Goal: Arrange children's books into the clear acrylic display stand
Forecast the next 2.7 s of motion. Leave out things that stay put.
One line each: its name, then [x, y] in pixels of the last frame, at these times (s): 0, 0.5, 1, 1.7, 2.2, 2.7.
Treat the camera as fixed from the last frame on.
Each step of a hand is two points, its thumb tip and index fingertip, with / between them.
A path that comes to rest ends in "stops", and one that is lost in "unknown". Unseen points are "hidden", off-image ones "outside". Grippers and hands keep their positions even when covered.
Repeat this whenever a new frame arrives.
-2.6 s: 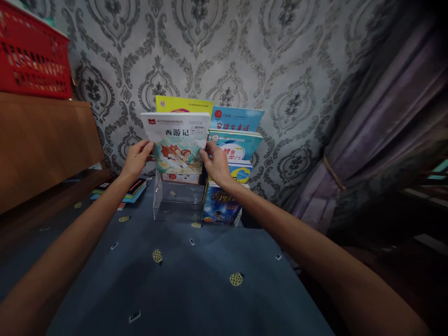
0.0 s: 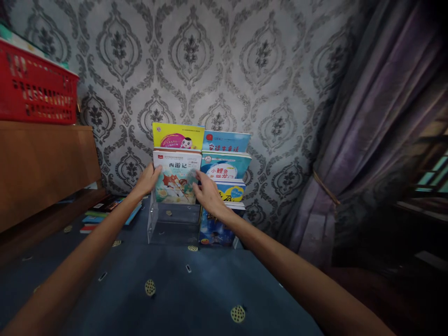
left hand: [160, 165]/[160, 168] [159, 165]/[157, 170] [153, 170]/[153, 171] [135, 209]/[140, 209] [156, 184]/[155, 177] [156, 179]/[159, 173]
right hand: [193, 183]/[190, 170] [194, 184]/[191, 171] [189, 198]/[182, 188] [170, 277]/[163, 276] [169, 274]/[168, 277] [169, 274]/[169, 278]

